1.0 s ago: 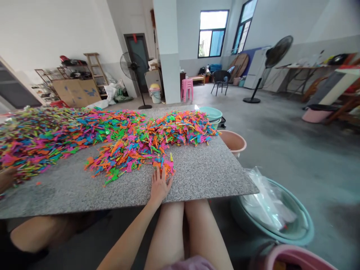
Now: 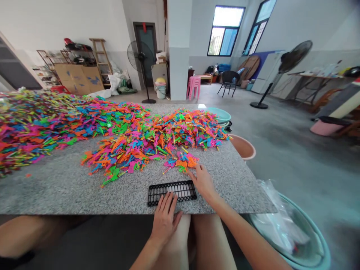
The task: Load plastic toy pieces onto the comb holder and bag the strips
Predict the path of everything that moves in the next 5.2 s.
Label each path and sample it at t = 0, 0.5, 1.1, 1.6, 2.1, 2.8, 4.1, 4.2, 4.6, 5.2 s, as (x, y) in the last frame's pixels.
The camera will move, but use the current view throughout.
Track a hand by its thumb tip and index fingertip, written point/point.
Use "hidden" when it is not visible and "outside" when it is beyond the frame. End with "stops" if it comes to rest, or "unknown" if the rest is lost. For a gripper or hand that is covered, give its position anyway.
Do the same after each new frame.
black plastic comb holder: (172, 193) (181, 188) (178, 188) (178, 187) (178, 187) (178, 184) (177, 189) (179, 186) (176, 188) (183, 183)
orange and green toy gun: (182, 164) (190, 190) (172, 194) (156, 189) (175, 186) (163, 186) (159, 189) stops
blue and pink toy gun: hidden hidden hidden hidden hidden (180, 159) (186, 161) (182, 178) (185, 173) (158, 178)
left hand: (180, 208)/(179, 193) (178, 190)/(180, 178) (170, 204)/(171, 202) (162, 202)/(157, 199) (189, 215)/(181, 198) (185, 218)/(180, 199) (165, 198)/(164, 196) stops
right hand: (189, 170)/(192, 167) (193, 185)/(191, 185) (199, 185)/(196, 180) (161, 204)/(160, 204) (164, 196)/(165, 195) (169, 193)/(170, 186) (184, 174)/(179, 174) (189, 186)/(185, 187) (186, 183)/(188, 180) (162, 181)/(160, 178)

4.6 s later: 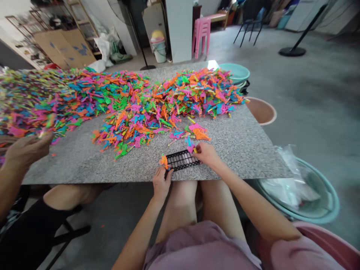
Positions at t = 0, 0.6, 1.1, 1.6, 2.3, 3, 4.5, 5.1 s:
black plastic comb holder: (181, 160) (189, 155) (188, 162) (186, 161) stops
blue and pink toy gun: (190, 146) (163, 152) (163, 153) (162, 154) (164, 156) (165, 156) hidden hidden
orange toy gun: (200, 133) (200, 133) (200, 133) (200, 133) (208, 126) (178, 158) (165, 163) (164, 162)
pink and orange toy gun: hidden hidden hidden hidden hidden hidden (193, 132) (211, 153)
left hand: (172, 170)/(171, 167) (172, 170)/(171, 169) (166, 162)/(165, 158) (163, 160)/(165, 151) (164, 163)/(167, 147) (166, 163)/(167, 146) (170, 162)/(169, 153) (169, 162)/(167, 155)
right hand: (192, 155)/(194, 152) (168, 154)/(165, 152) (167, 156)/(165, 152) (177, 143)/(176, 136) (208, 135)/(211, 130) (173, 167)/(175, 166) (194, 120)/(191, 120) (224, 162)/(215, 152)

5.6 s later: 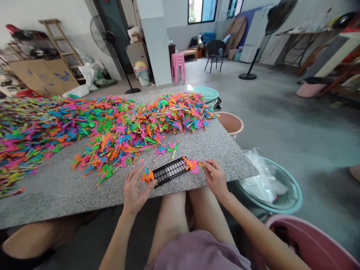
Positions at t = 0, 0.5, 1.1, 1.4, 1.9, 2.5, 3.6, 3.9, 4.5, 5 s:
pink and orange toy gun: (192, 165) (173, 189) (162, 162) (156, 164) (149, 168) (148, 171) (148, 166) (147, 167) hidden hidden
green and pink toy gun: (172, 148) (172, 148) (172, 148) (172, 148) (172, 148) (169, 151) (146, 177) (146, 177) (152, 174) (151, 173)
pink and blue toy gun: (161, 151) (161, 151) (161, 151) (161, 151) (161, 151) (161, 151) (158, 149) (163, 149) (160, 162) (150, 164)
left hand: (153, 179)/(147, 167) (180, 180)/(180, 182) (154, 181)/(154, 169) (153, 182)/(156, 172) (151, 182)/(155, 175) (151, 182)/(152, 171) (153, 182)/(157, 173) stops
right hand: (206, 167)/(198, 161) (193, 194)/(186, 189) (163, 169)/(161, 166) (154, 171)/(152, 168) (147, 172)/(148, 170) (174, 158)/(177, 158) (159, 157)/(162, 153) (163, 156)/(167, 153) (156, 169)/(156, 165) (154, 169)/(150, 165)

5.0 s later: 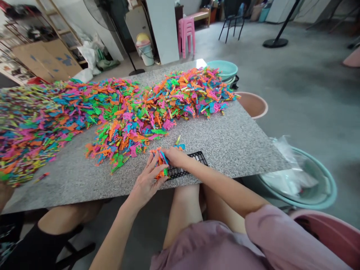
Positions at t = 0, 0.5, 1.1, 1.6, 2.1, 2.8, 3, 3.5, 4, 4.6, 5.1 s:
black plastic comb holder: (186, 165) (185, 166) (184, 166) (183, 163) (181, 161) (179, 162) (178, 163) (178, 163) (177, 168) stops
green and pink toy gun: (165, 172) (165, 173) (164, 176) (161, 174) (157, 173) hidden hidden hidden hidden hidden hidden
blue and orange toy gun: (180, 146) (180, 146) (179, 151) (173, 165) (172, 165) (168, 167) (168, 170) (174, 165) (161, 174) (158, 172) (158, 172)
green toy gun: hidden hidden hidden hidden hidden hidden hidden hidden hidden (180, 134) (204, 140)
left hand: (165, 178)/(167, 168) (164, 179)/(167, 168) (168, 184)/(167, 168) (170, 184)/(168, 162) (171, 184)/(166, 158) (170, 184)/(166, 158) (170, 181)/(168, 161) (167, 180)/(166, 163) (163, 180)/(164, 169) (162, 179)/(163, 169) (162, 179)/(161, 167)
right hand: (166, 160)/(162, 156) (166, 161)/(162, 157) (181, 141)/(180, 144) (174, 175)/(174, 172) (174, 174)/(174, 171) (173, 174)/(172, 169) (173, 176)/(172, 170) (173, 174)/(173, 172) (172, 181)/(169, 175) (184, 138)/(180, 134) (203, 132)/(200, 134)

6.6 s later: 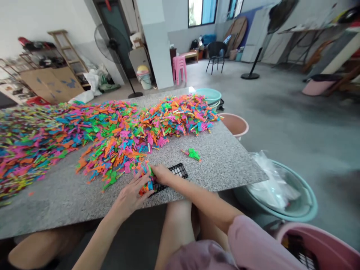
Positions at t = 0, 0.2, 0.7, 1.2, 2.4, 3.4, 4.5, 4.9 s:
black plastic comb holder: (168, 178) (167, 175) (166, 179) (165, 178) (165, 177) (164, 180) (161, 180) (166, 176)
green toy gun: (193, 154) (193, 154) (198, 164) (167, 175) (158, 179) (152, 180) (149, 183) (150, 183)
blue and pink toy gun: hidden hidden hidden hidden hidden hidden (171, 157) (152, 169)
right hand: (155, 174)/(152, 169) (178, 154)/(177, 150) (206, 165)/(208, 166) (162, 186)/(161, 186) (159, 190)/(160, 189) (159, 190)/(157, 185) (173, 168)/(172, 165) (152, 178)/(150, 173)

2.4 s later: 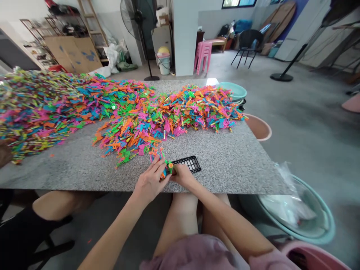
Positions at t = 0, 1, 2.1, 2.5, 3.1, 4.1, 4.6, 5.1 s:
blue and pink toy gun: hidden hidden (187, 148) (165, 156) (166, 162) (167, 159) hidden hidden
pink toy gun with orange trim: hidden hidden hidden hidden hidden (200, 138) (174, 164) (172, 170)
right hand: (170, 178)/(171, 177) (170, 178)/(168, 173) (187, 159)/(186, 156) (164, 164)/(163, 160) (172, 154)/(169, 149) (197, 149)/(195, 148) (173, 174)/(173, 175) (171, 176)/(171, 175)

